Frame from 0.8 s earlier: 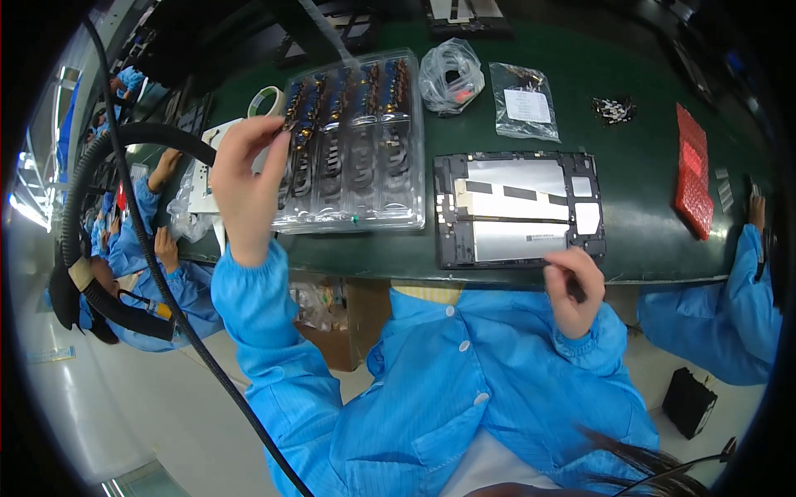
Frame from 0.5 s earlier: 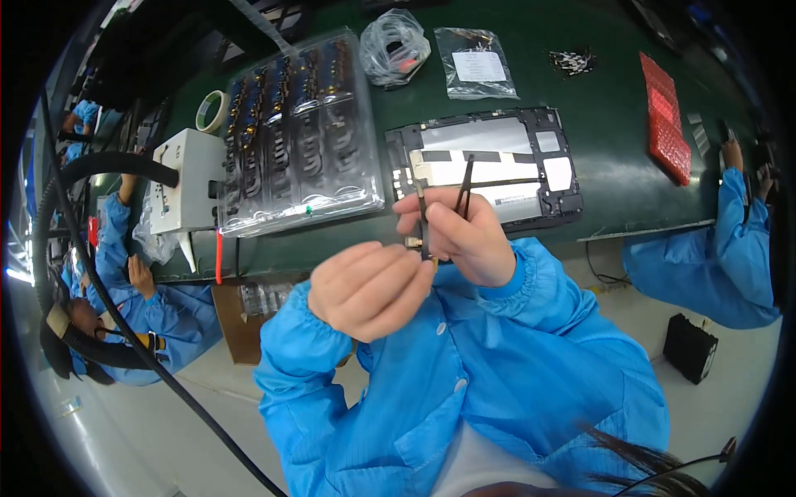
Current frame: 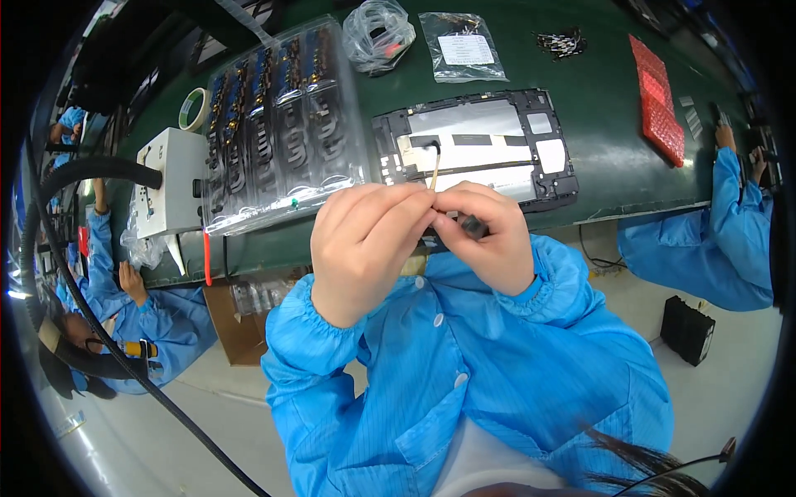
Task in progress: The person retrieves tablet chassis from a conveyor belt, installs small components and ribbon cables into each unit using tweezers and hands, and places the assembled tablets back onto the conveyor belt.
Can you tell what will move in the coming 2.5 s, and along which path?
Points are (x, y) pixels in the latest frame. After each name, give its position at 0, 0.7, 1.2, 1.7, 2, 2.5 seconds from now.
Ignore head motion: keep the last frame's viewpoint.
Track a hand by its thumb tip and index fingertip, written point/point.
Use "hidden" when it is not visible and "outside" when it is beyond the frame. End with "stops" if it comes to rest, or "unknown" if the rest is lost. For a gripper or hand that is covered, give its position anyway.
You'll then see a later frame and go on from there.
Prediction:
black tweezers: (471, 225) (467, 257) (450, 260) (461, 256) (474, 258) (470, 280)
thin black ribbon cable: (434, 178) (415, 216) (401, 241) (417, 243) (416, 251) (408, 236)
left hand: (420, 216)/(423, 196) (236, 314)/(231, 310) (295, 274)/(281, 254) (373, 226)/(361, 214) (407, 264)/(399, 252) (401, 247)/(394, 231)
right hand: (440, 225)/(429, 204) (434, 252)/(423, 236) (422, 271)/(404, 255) (430, 271)/(414, 250) (420, 263)/(419, 243) (418, 259)/(416, 239)

